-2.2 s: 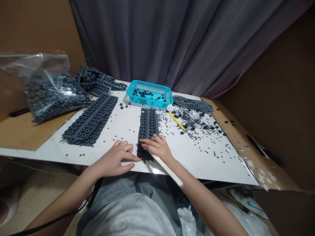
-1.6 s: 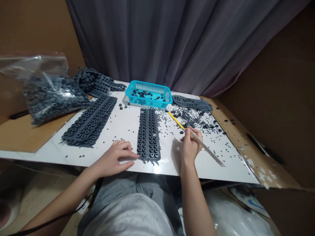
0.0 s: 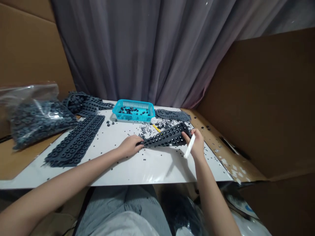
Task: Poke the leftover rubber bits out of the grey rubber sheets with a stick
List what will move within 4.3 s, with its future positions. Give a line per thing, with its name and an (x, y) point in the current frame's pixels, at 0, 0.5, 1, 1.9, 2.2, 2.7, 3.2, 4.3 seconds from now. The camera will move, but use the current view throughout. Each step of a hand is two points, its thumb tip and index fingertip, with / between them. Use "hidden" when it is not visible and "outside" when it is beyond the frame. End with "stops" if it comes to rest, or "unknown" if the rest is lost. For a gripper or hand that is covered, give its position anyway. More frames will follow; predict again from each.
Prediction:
white stick: (190, 146) (204, 133) (205, 104) (202, 96) (192, 97) (162, 113) (152, 186) (75, 178)
grey rubber sheet: (166, 136) (179, 128) (181, 115) (185, 110) (176, 115) (137, 126) (130, 149) (75, 136)
left hand: (144, 145)/(144, 145) (161, 121)/(160, 125) (158, 124)/(159, 125) (158, 125)/(160, 129) (162, 125)/(164, 130) (133, 128)/(134, 130) (123, 134)/(131, 133) (86, 115)/(94, 114)
right hand: (183, 133)/(192, 136) (196, 125)/(205, 129) (194, 96)/(206, 96) (196, 86)/(206, 88) (182, 90)/(195, 90) (152, 108)/(162, 109) (143, 165)/(146, 174) (68, 157)/(71, 158)

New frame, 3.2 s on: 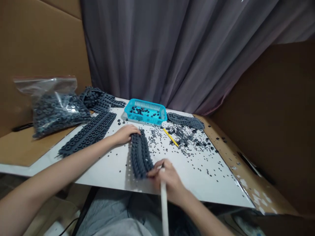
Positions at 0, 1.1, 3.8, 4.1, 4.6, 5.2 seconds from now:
white stick: (164, 202) (84, 175) (153, 176) (159, 192) (167, 206) (165, 199)
grey rubber sheet: (141, 153) (88, 132) (95, 134) stops
grey rubber sheet: hidden hidden (144, 121) (145, 150) (145, 147) (144, 150)
left hand: (133, 135)/(141, 134) (100, 111)/(107, 111) (145, 94)/(145, 91) (149, 129)/(148, 125) (144, 118)/(145, 110) (144, 129)/(147, 124)
right hand: (154, 175)/(157, 185) (80, 153)/(82, 154) (148, 157)/(158, 154) (150, 173)/(159, 175) (152, 184)/(162, 184) (156, 171)/(155, 173)

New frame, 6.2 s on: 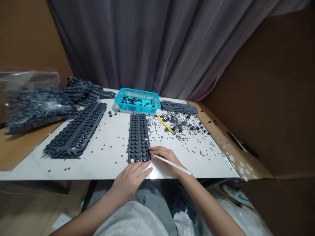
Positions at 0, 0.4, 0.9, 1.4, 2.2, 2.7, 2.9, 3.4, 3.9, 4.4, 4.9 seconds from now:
white stick: (170, 163) (167, 168) (168, 151) (168, 155) (169, 159) (166, 148) (165, 149) (169, 145) (164, 141) (163, 141) (161, 135)
right hand: (155, 156)/(149, 154) (152, 155)/(146, 155) (154, 149)/(151, 147) (155, 143)/(150, 142) (153, 149)/(148, 149) (153, 147)/(150, 145) (153, 147)/(149, 145) (157, 137)/(154, 135) (151, 139)/(147, 138) (151, 133)/(147, 132) (150, 135)/(148, 135)

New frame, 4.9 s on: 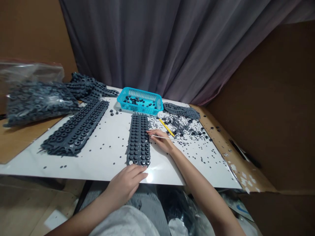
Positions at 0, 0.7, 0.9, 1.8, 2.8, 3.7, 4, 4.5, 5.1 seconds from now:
white stick: (162, 138) (163, 137) (163, 137) (162, 135) (165, 130) (160, 137) (163, 130) (161, 133) (159, 126)
left hand: (135, 179)/(148, 176) (135, 179)/(148, 176) (135, 179)/(148, 176) (135, 179)/(148, 176) (135, 188)/(146, 180) (149, 167)/(159, 158) (149, 167)/(158, 158) (149, 168)/(159, 158) (148, 166)/(156, 164)
right hand: (151, 137)/(149, 136) (151, 137)/(149, 136) (152, 136)/(149, 136) (150, 134)/(148, 133) (155, 127)/(153, 125) (150, 129)/(148, 126) (152, 127)/(150, 125) (150, 127)/(147, 125) (150, 125)/(147, 124)

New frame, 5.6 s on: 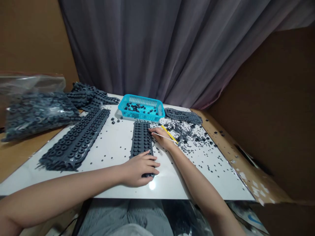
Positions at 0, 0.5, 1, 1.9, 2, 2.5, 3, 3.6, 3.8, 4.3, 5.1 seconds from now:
white stick: (164, 137) (167, 134) (182, 129) (178, 128) (176, 130) (178, 133) (178, 133) (170, 133) (166, 134) (165, 132) (163, 135)
left hand: (152, 179)/(160, 176) (152, 179)/(160, 176) (151, 157)/(156, 149) (144, 159)/(151, 156) (143, 161)/(151, 159) (139, 177)/(152, 172) (140, 176)/(151, 174) (134, 186)/(155, 181) (137, 184)/(158, 176) (140, 184)/(156, 164) (140, 183)/(156, 164)
right hand: (152, 133)/(149, 132) (157, 128)/(156, 126) (171, 123)/(169, 124) (163, 123)/(161, 123) (161, 125)/(159, 125) (161, 128)/(160, 128) (161, 128)/(159, 128) (155, 129)/(154, 130) (153, 132)/(151, 132) (152, 130)/(150, 130) (153, 127)/(151, 127)

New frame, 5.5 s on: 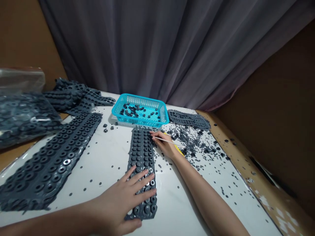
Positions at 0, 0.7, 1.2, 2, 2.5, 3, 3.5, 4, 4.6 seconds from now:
right hand: (153, 138)/(151, 137) (156, 134)/(154, 133) (155, 132)/(152, 131) (151, 131)/(148, 130) (150, 138)/(148, 136) (151, 137)/(148, 136) (152, 134)/(149, 131) (150, 141)/(148, 140) (153, 141)/(150, 140)

